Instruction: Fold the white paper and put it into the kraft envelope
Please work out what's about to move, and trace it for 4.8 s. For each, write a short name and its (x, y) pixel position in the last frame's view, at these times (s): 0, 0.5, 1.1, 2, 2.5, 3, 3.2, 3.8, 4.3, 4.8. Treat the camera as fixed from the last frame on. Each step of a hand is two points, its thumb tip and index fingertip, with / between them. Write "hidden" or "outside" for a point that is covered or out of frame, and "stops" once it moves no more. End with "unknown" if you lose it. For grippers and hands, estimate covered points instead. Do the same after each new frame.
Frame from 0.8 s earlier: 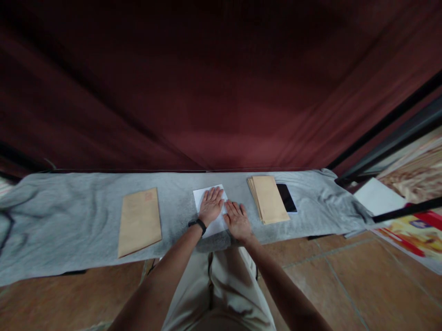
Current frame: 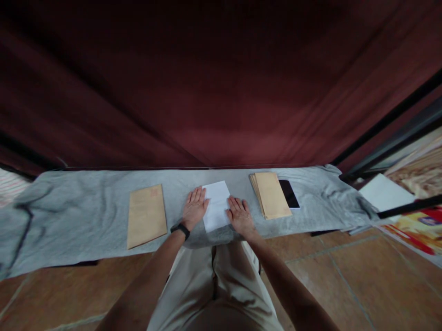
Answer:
white sheet of paper: (215, 205) (215, 205) (215, 205) (215, 205) (215, 205) (215, 205) (215, 205) (216, 205) (216, 202) (212, 186)
left hand: (207, 200)/(205, 190) (202, 208)/(200, 197) (214, 231)/(214, 215) (224, 219)/(221, 207) (210, 221)/(207, 208) (210, 222)/(206, 209) (211, 222)/(206, 209) (211, 222)/(207, 209) (210, 222)/(206, 208) (197, 192)/(197, 188)
right hand: (228, 211)/(228, 200) (228, 211)/(228, 200) (229, 212)/(229, 201) (229, 224)/(228, 213) (230, 224)/(228, 213) (217, 214)/(216, 204) (223, 212)/(223, 202) (231, 199)/(229, 193) (228, 193)/(227, 194) (227, 179)/(228, 179)

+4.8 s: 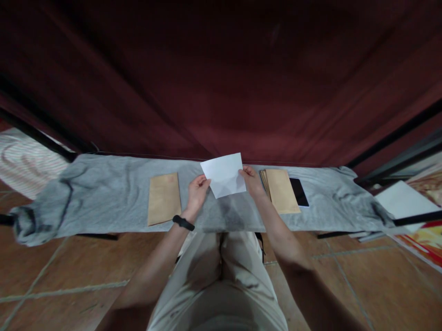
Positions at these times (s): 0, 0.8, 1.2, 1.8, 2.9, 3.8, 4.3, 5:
white sheet of paper: (225, 176) (229, 205) (229, 204) (229, 205) (227, 194) stops
left hand: (211, 180)/(211, 177) (213, 219)/(222, 213) (212, 215)/(221, 209) (215, 224)/(221, 220) (215, 197)/(212, 198) (214, 197)/(212, 192) stops
right hand: (240, 171)/(240, 172) (246, 213)/(239, 208) (247, 215)/(239, 206) (247, 219)/(240, 214) (241, 195)/(243, 197) (240, 191)/(243, 192) (240, 191)/(243, 189) (229, 198)/(231, 187)

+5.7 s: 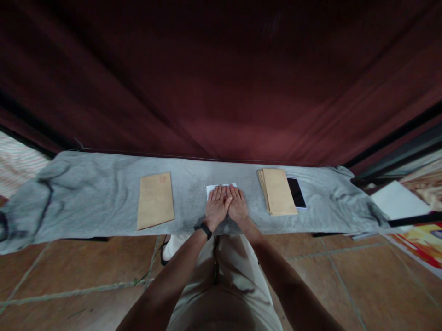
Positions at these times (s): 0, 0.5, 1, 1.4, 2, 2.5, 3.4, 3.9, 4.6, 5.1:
white sheet of paper: (222, 196) (222, 196) (222, 196) (222, 196) (222, 196) (222, 196) (223, 196) (222, 183) (225, 202) (225, 202)
left hand: (229, 199)/(225, 188) (220, 200)/(216, 189) (217, 201)/(216, 189) (220, 200)/(217, 189) (213, 200)/(207, 190) (228, 205)/(224, 192) (216, 210)/(211, 197) (206, 209)/(203, 195) (228, 209)/(231, 196) (220, 205)/(221, 192)
right hand: (228, 201)/(227, 189) (229, 197)/(230, 187) (220, 201)/(220, 191) (226, 198)/(226, 187) (227, 195)/(229, 185) (228, 197)/(229, 186) (230, 188)/(228, 185) (236, 187)/(232, 185) (230, 203)/(226, 194) (230, 204)/(231, 193)

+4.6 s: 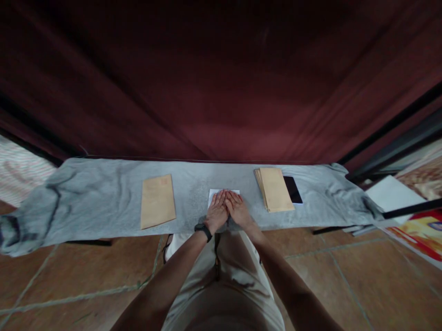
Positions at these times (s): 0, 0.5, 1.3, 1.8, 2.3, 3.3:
left hand: (227, 208)/(230, 195) (220, 204)/(221, 191) (217, 204)/(215, 191) (222, 209)/(225, 197) (228, 220)/(228, 204) (228, 220)/(230, 205)
right hand: (229, 202)/(225, 194) (229, 203)/(230, 192) (232, 203)/(234, 193) (227, 207)/(227, 196) (229, 209)/(229, 198) (235, 199)/(234, 191)

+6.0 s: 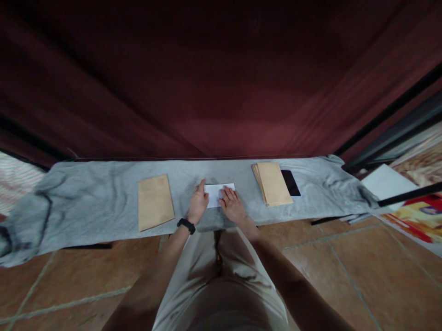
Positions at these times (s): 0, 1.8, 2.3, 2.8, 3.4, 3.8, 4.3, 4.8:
right hand: (221, 201)/(220, 191) (242, 194)/(238, 188) (227, 195)/(226, 192) (235, 197)/(234, 187) (227, 202)/(226, 193) stops

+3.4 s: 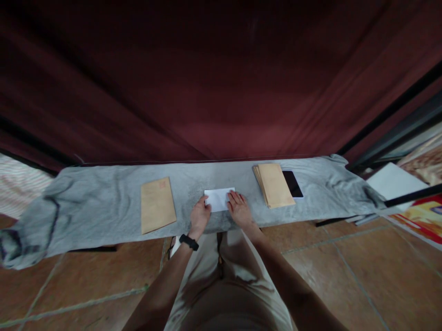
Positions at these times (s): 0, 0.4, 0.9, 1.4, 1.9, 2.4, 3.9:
left hand: (207, 206)/(207, 198) (215, 204)/(214, 195) (229, 203)/(224, 192) (215, 204)/(211, 192) (214, 205)/(212, 192) (215, 204)/(210, 192) (223, 210)/(217, 198)
right hand: (228, 204)/(227, 195) (228, 206)/(226, 196) (230, 206)/(227, 196) (227, 205)/(227, 195) (218, 203)/(219, 192) (226, 201)/(229, 190) (230, 202)/(233, 191)

